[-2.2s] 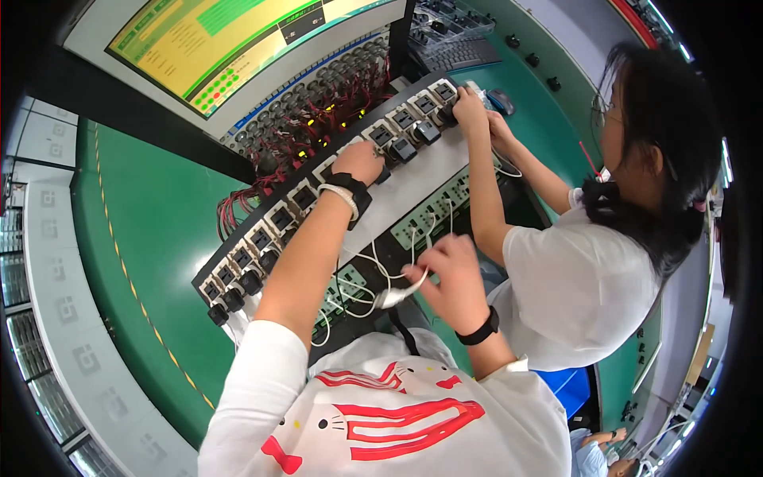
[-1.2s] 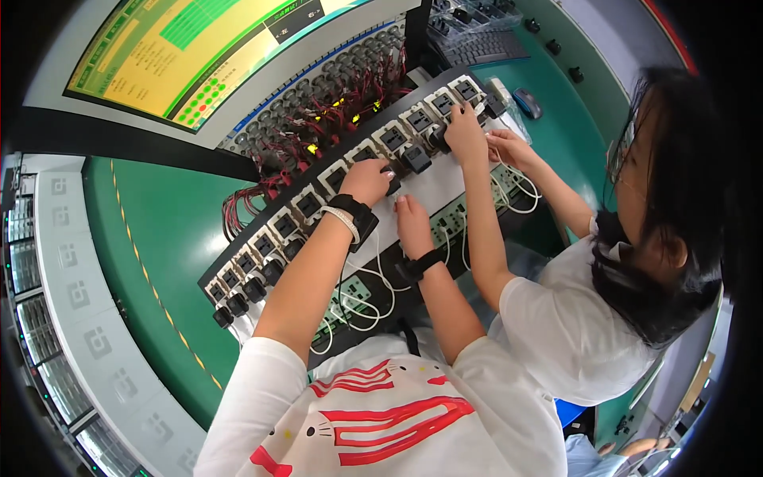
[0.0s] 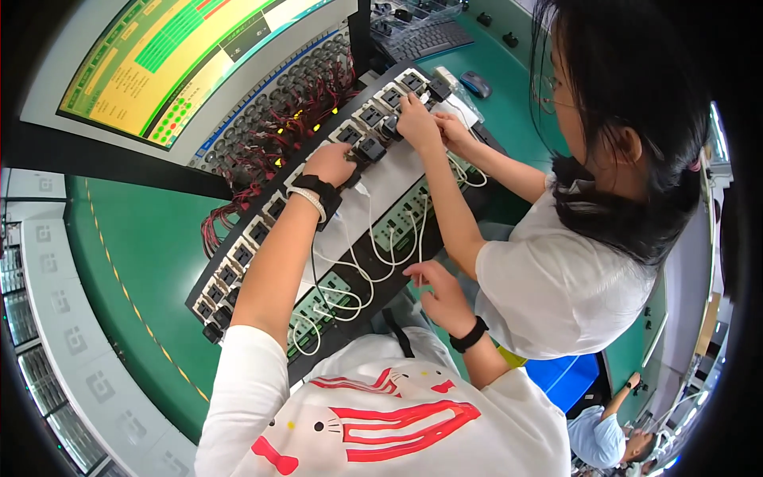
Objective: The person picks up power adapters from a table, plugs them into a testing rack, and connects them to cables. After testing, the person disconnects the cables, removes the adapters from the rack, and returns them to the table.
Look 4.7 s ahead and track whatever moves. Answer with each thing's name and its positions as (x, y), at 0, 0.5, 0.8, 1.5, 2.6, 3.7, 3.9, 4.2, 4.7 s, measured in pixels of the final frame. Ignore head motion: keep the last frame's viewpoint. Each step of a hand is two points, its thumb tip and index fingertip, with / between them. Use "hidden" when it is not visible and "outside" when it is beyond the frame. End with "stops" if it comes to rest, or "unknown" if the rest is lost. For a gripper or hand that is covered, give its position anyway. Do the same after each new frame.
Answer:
black power adapter: hidden hidden hidden (291, 232) hidden (328, 234) stops
white USB cable: (415, 244) (422, 188) (389, 210) (390, 213) hidden hidden hidden hidden (384, 224)
white USB cable: hidden hidden hidden (340, 289) (311, 359) (338, 350) (318, 345) (312, 362) (312, 362)
white USB cable: hidden hidden hidden hidden hidden hidden (316, 288) (316, 288) (310, 346)
left hand: (355, 161)/(349, 149) (379, 150)/(369, 142) (376, 151)/(365, 139) (374, 180)/(364, 149) (302, 341)/(295, 329) (323, 248)/(336, 222) (270, 240)/(283, 224) (272, 264)/(287, 250) (295, 325)/(299, 310)
right hand: (422, 284)/(416, 271) (419, 180)/(412, 190) (392, 165)/(386, 174) (386, 167)/(391, 159) (306, 340)/(309, 334) (339, 314)/(339, 309) (348, 312)/(345, 304) (340, 290)/(351, 252) (302, 319)/(308, 317)

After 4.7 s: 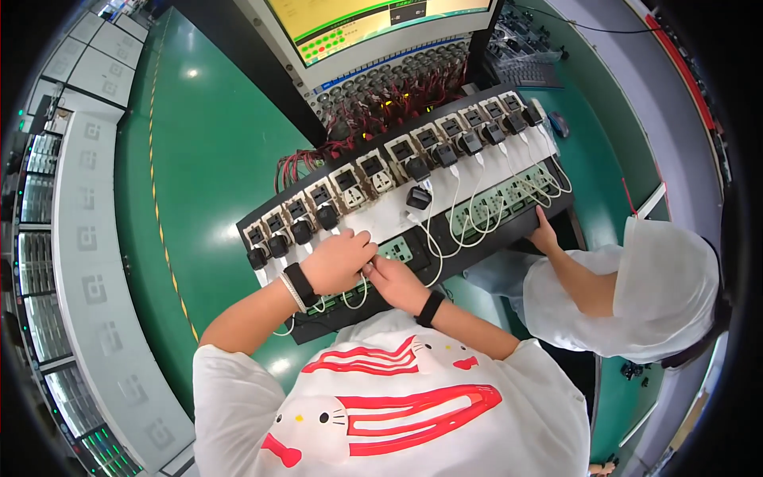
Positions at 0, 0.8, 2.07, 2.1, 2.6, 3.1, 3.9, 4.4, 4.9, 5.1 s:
black power adapter: (328, 217) (328, 217) (330, 221) (330, 221) (330, 221) (356, 275) hidden hidden (349, 215) (345, 217)
white USB cable: (359, 298) (378, 276) (393, 298) stops
white USB cable: hidden (362, 259) (362, 259) (362, 259) (362, 259) (363, 294) (354, 306) (366, 310) (372, 313) (377, 311)
left hand: (357, 270)/(367, 256) (351, 306)/(357, 293) (319, 225)/(337, 216) (320, 225)/(337, 216) (319, 227)/(337, 217) (347, 285)/(354, 269) (329, 310)/(334, 299) (359, 239)/(367, 228) (346, 231)/(363, 214) (309, 227)/(317, 207)
right hand: (365, 267)/(367, 269) (361, 305)/(356, 305) (424, 224)/(430, 201) (424, 223)/(430, 200) (428, 225)/(427, 210) (358, 278)/(357, 279) (366, 298)/(359, 297) (394, 263)/(391, 275) (397, 262)/(394, 274) (400, 263)/(399, 254)

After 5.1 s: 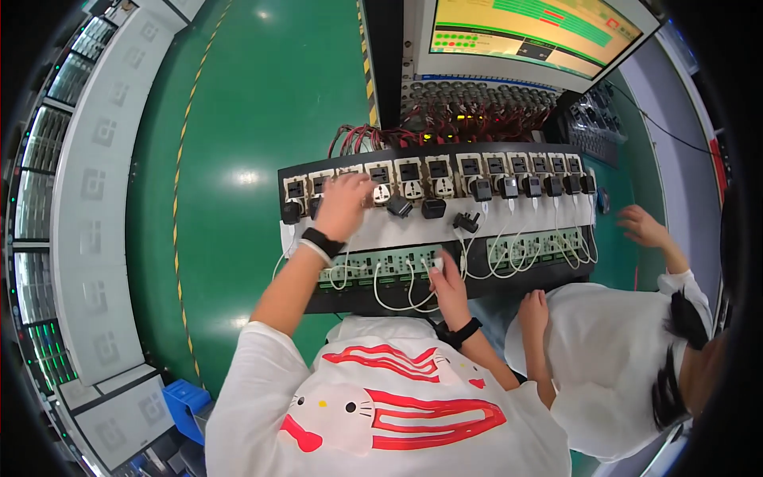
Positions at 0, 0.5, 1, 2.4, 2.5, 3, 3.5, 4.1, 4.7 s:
black power adapter: (291, 212) (291, 212) (291, 212) (298, 283) (301, 291) (315, 278) (341, 255) stops
black power adapter: (316, 207) (316, 210) (323, 313) (424, 249) stops
black power adapter: (348, 205) (348, 205) (348, 205) (348, 205) (348, 205) (348, 205) (349, 206) (350, 207) (299, 294)
white USB cable: (304, 258) (304, 258) (337, 323) hidden hidden (310, 310) stops
white USB cable: (278, 265) (278, 265) (278, 265) (339, 321) (343, 325) (342, 331) (331, 323) stops
white USB cable: hidden (342, 254) (342, 254) (342, 254) (342, 254) (342, 254) (347, 257) (351, 260) (301, 308)
left hand: (358, 202)/(373, 186) (310, 226)/(323, 218) (319, 324)/(327, 305) (332, 274)/(320, 277) (324, 292)/(314, 270) (252, 283)/(256, 270) (385, 208)/(379, 189) (341, 208)/(362, 197) (295, 296)/(298, 287)
right hand: (432, 269)/(432, 260) (379, 268)/(381, 246) (336, 310)/(335, 307) (341, 287)/(338, 285) (353, 289)/(351, 289) (392, 299)/(390, 307) (403, 279)/(406, 264) (355, 216)/(358, 218) (307, 294)/(309, 293)

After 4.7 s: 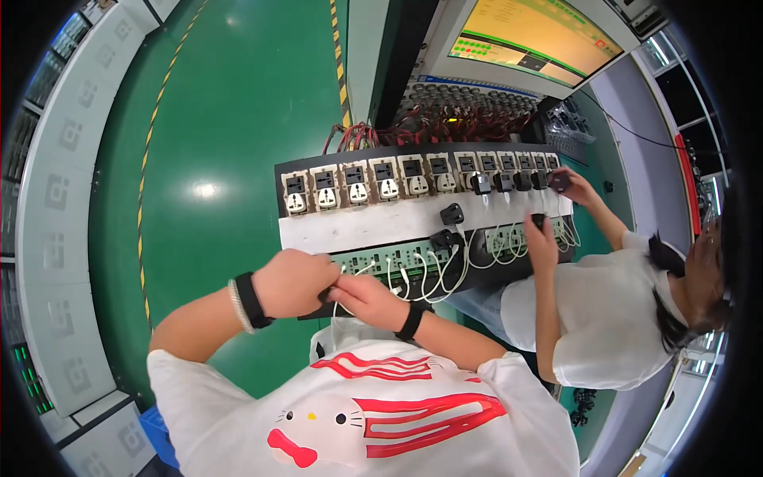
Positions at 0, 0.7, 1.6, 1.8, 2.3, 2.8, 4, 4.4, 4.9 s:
black power adapter: (327, 290) (285, 300) (285, 304) (193, 250) (285, 227) (293, 214) (297, 212) hidden hidden
white USB cable: (336, 304) (354, 281) (351, 276) (355, 287) (358, 297) (362, 298) hidden hidden hidden
left hand: (319, 294)/(323, 282) (276, 314)/(285, 299) (273, 306)/(273, 290) (196, 263)/(192, 250) (288, 225)/(284, 219) (296, 226)/(291, 194) (343, 239)/(322, 202) (473, 409)/(474, 400) (473, 385)/(470, 372)
right hand: (332, 290)/(330, 290) (296, 304)/(299, 313) (304, 293)/(313, 292) (381, 250)/(376, 262) (399, 266)/(392, 276) (401, 273)/(393, 283) (425, 321)/(428, 304) (456, 391)/(453, 392) (416, 437)/(413, 436)

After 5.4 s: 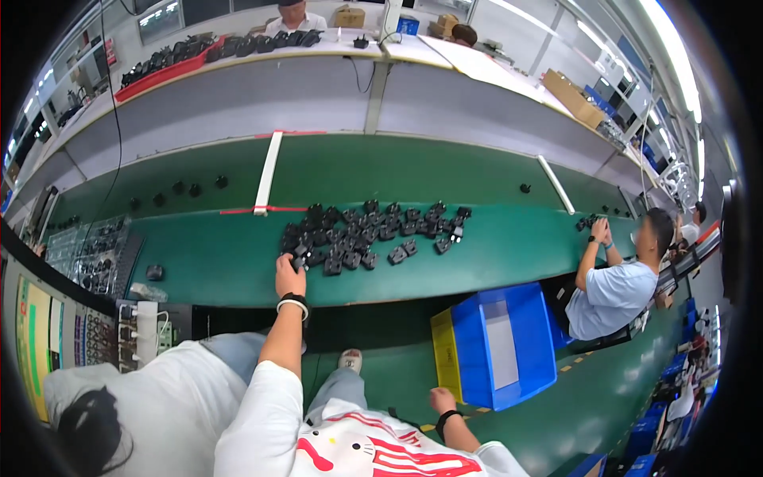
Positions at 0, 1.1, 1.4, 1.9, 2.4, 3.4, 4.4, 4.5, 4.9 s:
black power adapter: (296, 262) (311, 441) (306, 472) outside outside stops
left hand: (301, 268)/(290, 257) (312, 440)/(308, 430) (313, 469)/(307, 458) outside outside outside outside outside outside
right hand: (432, 392)/(430, 391) (308, 433)/(307, 436) (300, 467)/(300, 467) outside outside outside outside outside outside

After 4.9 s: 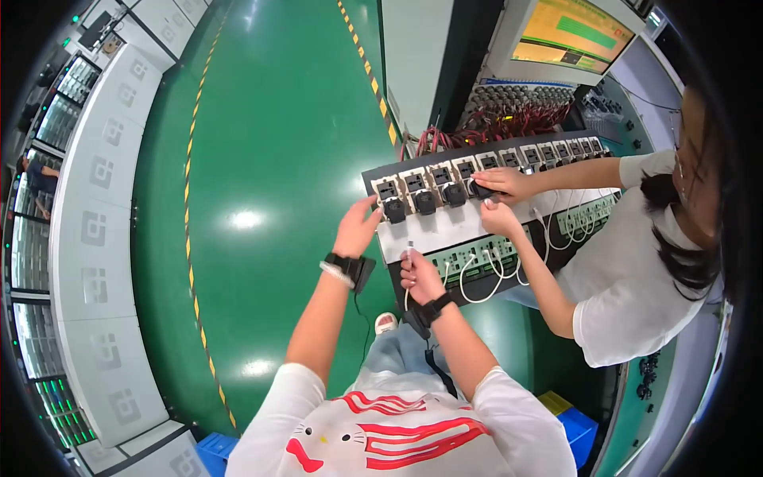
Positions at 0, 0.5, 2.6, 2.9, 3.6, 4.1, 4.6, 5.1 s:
white USB cable: hidden hidden (447, 321) (472, 283) (407, 288) (398, 276) (395, 267) (409, 268)
white USB cable: (407, 292) (393, 302) (402, 293) stops
left hand: (377, 212)/(374, 197) (389, 213)/(392, 204) (402, 200)/(402, 190) (431, 199)/(427, 188) (429, 205)/(426, 199) (425, 207)/(424, 201) (423, 206)/(422, 198) (422, 203)/(419, 197)
right hand: (413, 248)/(406, 258) (395, 238)/(390, 246) (454, 321)/(449, 307) (478, 268)/(481, 262) (425, 231)/(419, 236) (418, 226)/(413, 233) (417, 222)/(412, 227) (417, 233)/(418, 228)

